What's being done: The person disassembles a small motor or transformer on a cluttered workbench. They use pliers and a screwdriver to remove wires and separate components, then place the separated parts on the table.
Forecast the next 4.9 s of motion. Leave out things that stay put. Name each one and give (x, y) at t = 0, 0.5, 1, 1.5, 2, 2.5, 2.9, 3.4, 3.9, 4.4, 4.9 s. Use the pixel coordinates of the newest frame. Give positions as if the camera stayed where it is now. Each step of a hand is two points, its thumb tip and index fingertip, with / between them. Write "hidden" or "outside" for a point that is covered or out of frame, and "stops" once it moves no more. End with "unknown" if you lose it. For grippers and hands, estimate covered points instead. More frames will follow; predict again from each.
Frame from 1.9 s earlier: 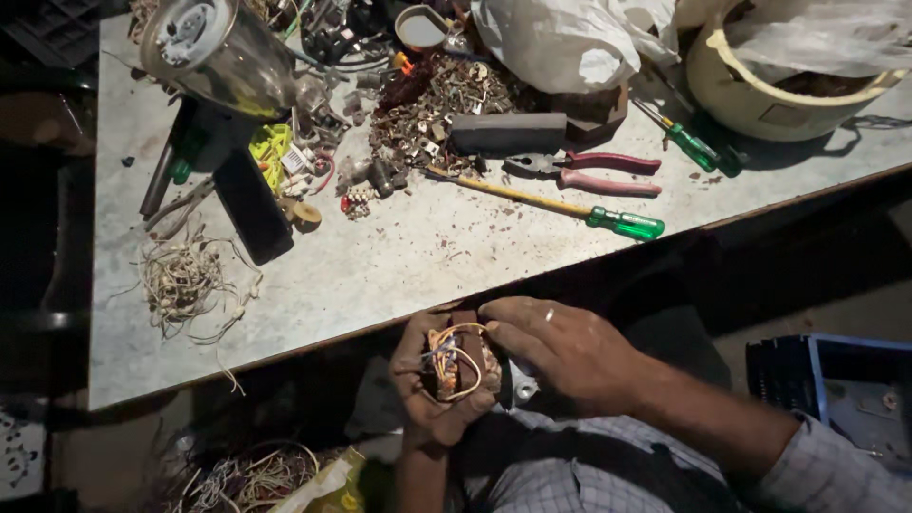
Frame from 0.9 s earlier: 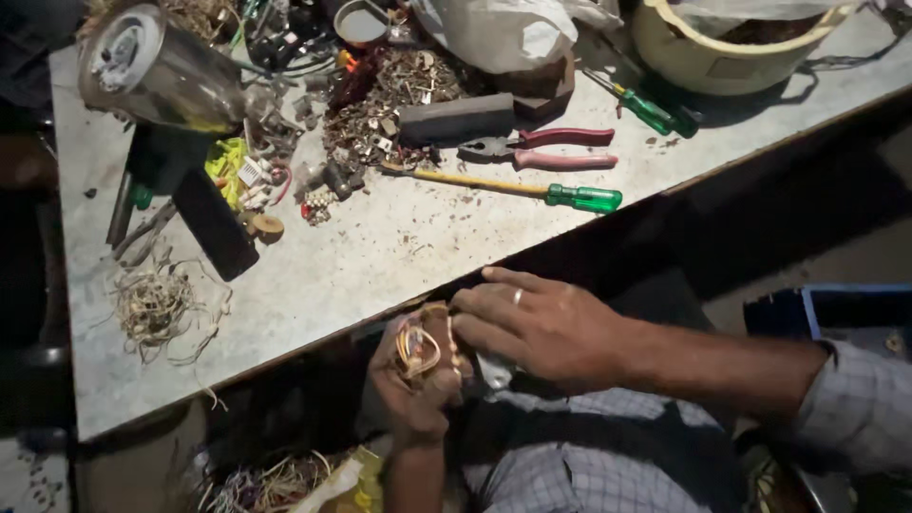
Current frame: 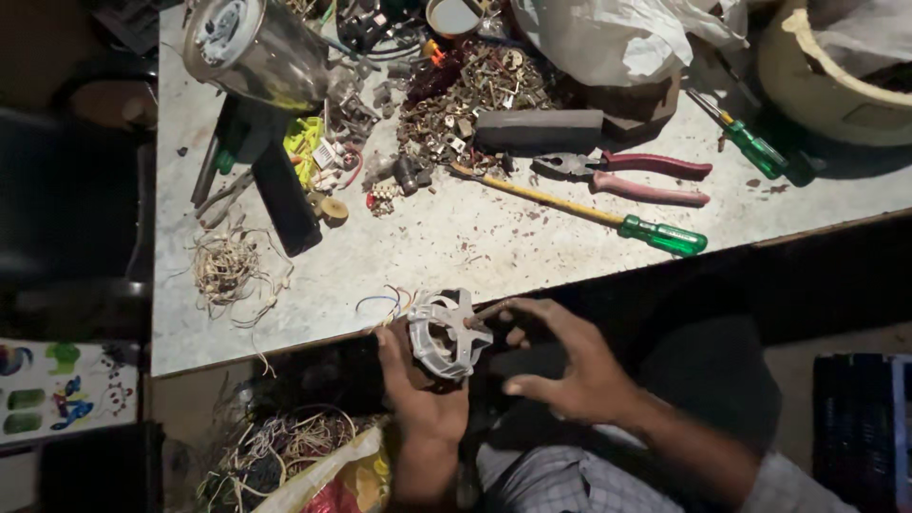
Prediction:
small electric motor with metal end bracket: (443, 338) (448, 333) (445, 334) (436, 300) (435, 254) (445, 242) (455, 244) (456, 239) (455, 242) (453, 239) (465, 244)
long yellow screwdriver with green handle: (584, 212) (584, 212) (584, 212) (584, 212) (584, 212) (584, 212) (592, 218) (614, 328) (568, 339) (554, 345) (594, 317)
left hand: (378, 335)/(416, 298) (391, 343)/(424, 311) (373, 339)/(414, 304) (400, 340)/(417, 306) (453, 310)/(391, 239) (471, 270)/(417, 225) (482, 271)/(433, 224) (485, 266)/(438, 207) (487, 267)/(435, 220) (490, 265)/(427, 225) (490, 280)/(445, 221)
right hand: (512, 388)/(516, 306) (492, 317)/(492, 315) (508, 305)/(502, 266) (444, 331)/(453, 255) (439, 276)/(468, 223) (556, 248)/(560, 206) (656, 261)/(646, 227) (671, 379)/(659, 342) (602, 383)/(588, 364) (583, 393)/(568, 358) (624, 355)/(605, 310)

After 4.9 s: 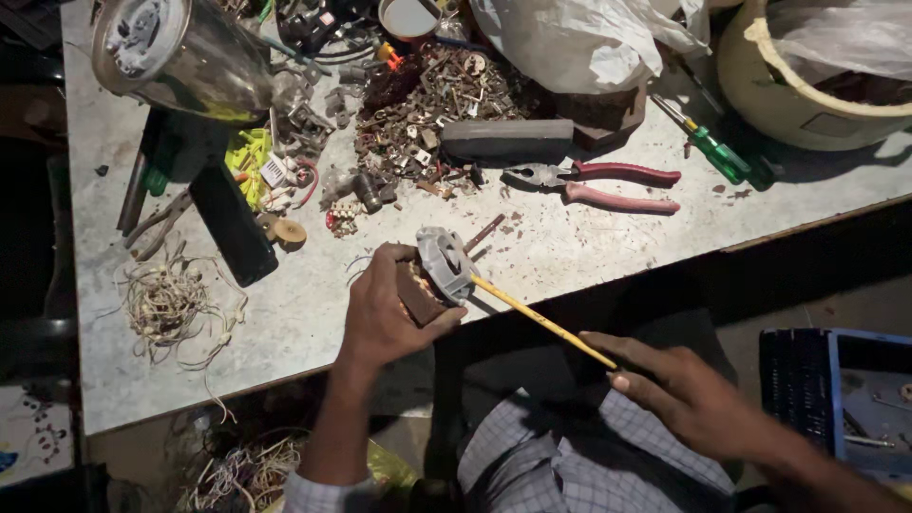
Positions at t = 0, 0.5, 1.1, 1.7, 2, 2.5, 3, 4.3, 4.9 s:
small electric motor with metal end bracket: (435, 274) (439, 269) (438, 274) (429, 271) (431, 275) (437, 274) (446, 281) (505, 437) (508, 447)
long yellow screwdriver with green handle: (573, 339) (548, 332) (562, 308) (531, 355) (549, 343) (666, 336) (559, 211) (558, 219) (558, 219)
left hand: (464, 310)/(411, 251) (476, 298)/(413, 248) (467, 307)/(414, 263) (472, 314)/(407, 255) (468, 315)/(402, 255) (461, 310)/(411, 228) (474, 317)/(415, 231) (520, 485)/(480, 389) outside/(495, 393)
right hand: (607, 381)/(583, 331) (589, 378)/(563, 327) (610, 354)/(571, 305) (561, 390)/(533, 358) (590, 366)/(552, 345) (733, 393)/(697, 337) (594, 260)/(587, 210) (516, 510)/(494, 383) (515, 511)/(514, 401)

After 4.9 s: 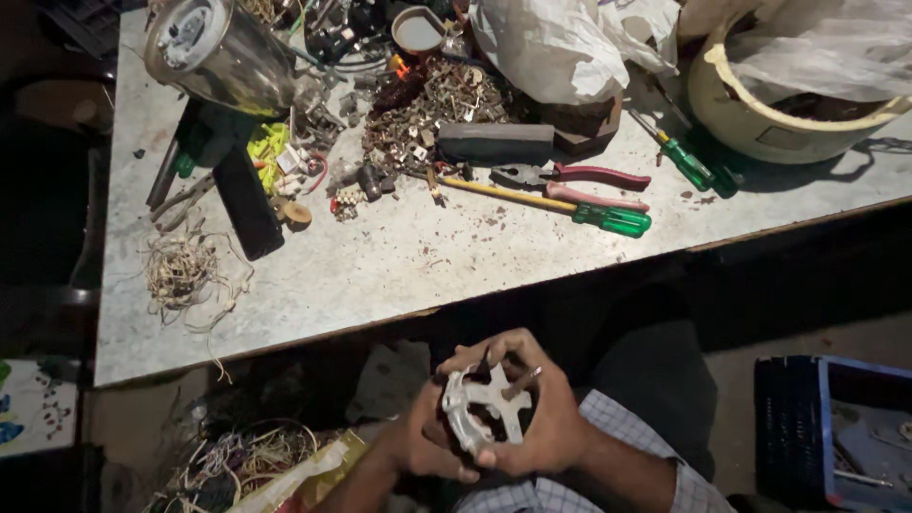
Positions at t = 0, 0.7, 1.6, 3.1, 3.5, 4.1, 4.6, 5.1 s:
small electric motor with metal end bracket: (484, 409) (487, 398) (500, 366) (449, 349) (450, 344) (463, 358) (427, 291) (419, 239)
left hand: (476, 476)/(479, 371) (438, 435)/(508, 410) (504, 409)/(473, 337) (472, 383)/(456, 342) (457, 379)/(458, 342) (465, 401)/(460, 335) (449, 329)/(401, 272) (436, 267)/(379, 197)
right hand: (482, 451)/(489, 360) (497, 436)/(482, 352) (484, 404)/(506, 313) (534, 312)/(478, 307) (481, 390)/(486, 306) (499, 405)/(473, 305) (504, 361)/(514, 300) (601, 249)/(609, 212)

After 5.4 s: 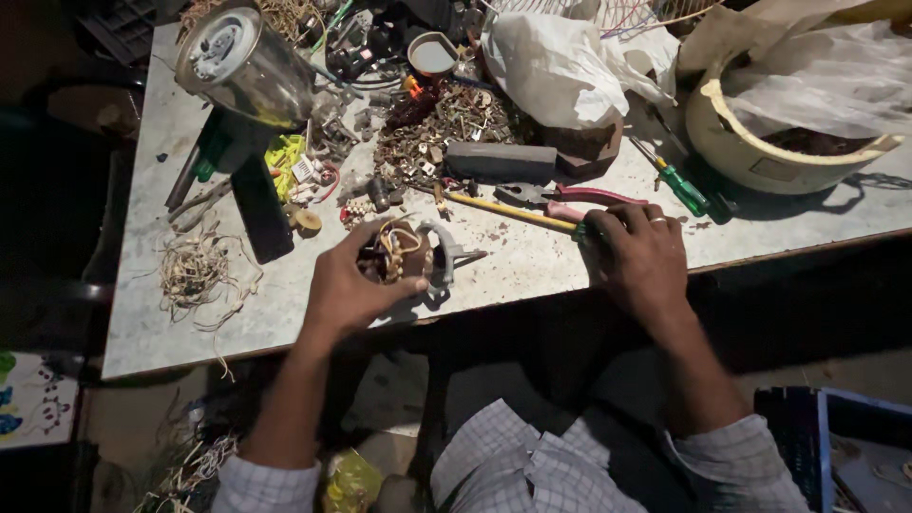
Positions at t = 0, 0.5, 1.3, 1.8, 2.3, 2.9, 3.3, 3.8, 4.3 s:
small electric motor with metal end bracket: (412, 256) (395, 278) (433, 288) (430, 284) (430, 283) (427, 277) (431, 278) (431, 272) (437, 260)
red-handled pliers: (564, 201) (554, 200) (571, 200) (786, 151) (579, 319) (576, 355) (547, 335) (614, 411) (511, 263)
left hand: (423, 285)/(395, 224) (415, 306)/(372, 247) (448, 321)/(406, 255) (446, 316)/(402, 245) (447, 316)/(404, 246) (444, 306)/(406, 234) (452, 306)/(409, 250) (452, 283)/(409, 242) (455, 267)/(418, 229)
right hand: (588, 243)/(594, 217) (580, 214)/(579, 178) (591, 219)/(605, 195) (772, 218)/(757, 179) (599, 350)/(548, 305) (569, 406)/(583, 360) (539, 396)/(532, 339) (563, 397)/(565, 331) (531, 300)/(545, 258)

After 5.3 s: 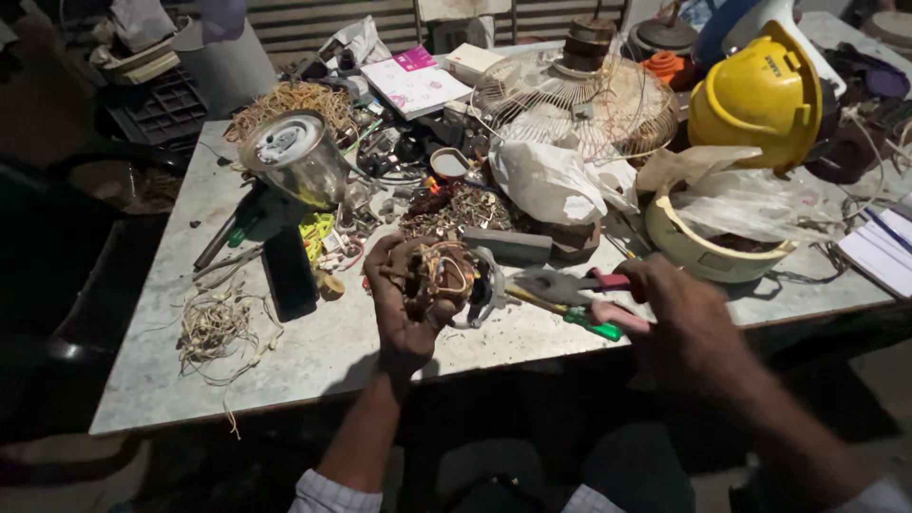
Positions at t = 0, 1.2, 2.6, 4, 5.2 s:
small electric motor with metal end bracket: (453, 279) (446, 273) (496, 321) (479, 298) (459, 298)
red-handled pliers: (587, 295) (702, 257) (563, 272) (653, 322) (557, 344)
left hand: (449, 307)/(397, 235) (467, 308)/(421, 227) (498, 368)/(504, 294) (487, 301)/(478, 275) (462, 287)/(437, 269)
right hand: (617, 320)/(631, 271) (647, 287)/(648, 249) (543, 346)/(519, 305) (646, 331)/(648, 311) (586, 367)/(589, 336)

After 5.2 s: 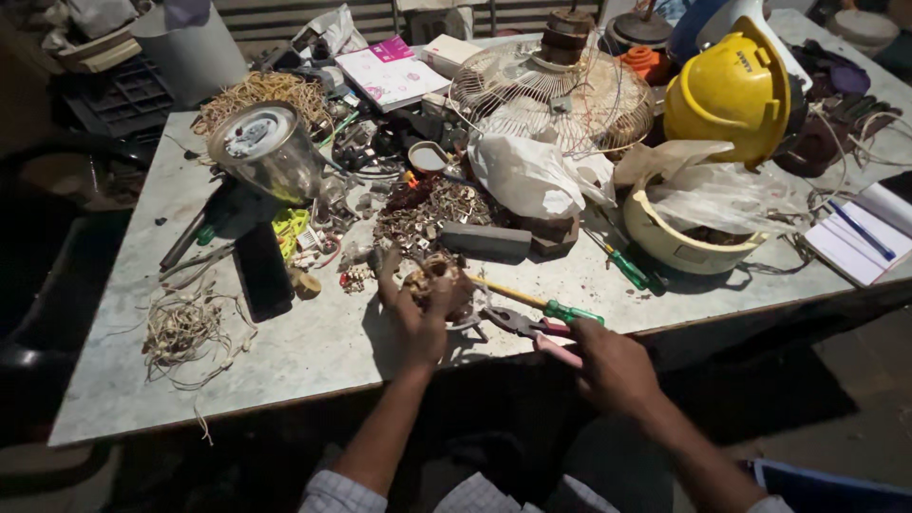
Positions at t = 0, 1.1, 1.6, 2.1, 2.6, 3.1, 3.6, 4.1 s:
small electric motor with metal end bracket: (443, 292) (446, 290) (451, 327) (453, 332) (446, 345) (440, 363) (447, 365) (440, 379)
red-handled pliers: (542, 336) (531, 397) (517, 410) (510, 422) (509, 432) (510, 442) (512, 451) (521, 449)
left hand: (445, 281)/(421, 263) (456, 325)/(433, 259) (427, 350)/(447, 298) (444, 366)/(450, 313) (445, 381)/(434, 316) (424, 389)/(434, 335) (443, 409)/(441, 338) (440, 424)/(417, 369)
right hand: (570, 358)/(572, 328) (533, 435)/(532, 409) (517, 451)/(508, 429) (518, 463)/(501, 416) (515, 475)/(499, 430) (523, 489)/(502, 442) (520, 488)/(501, 454) (531, 497)/(508, 452)

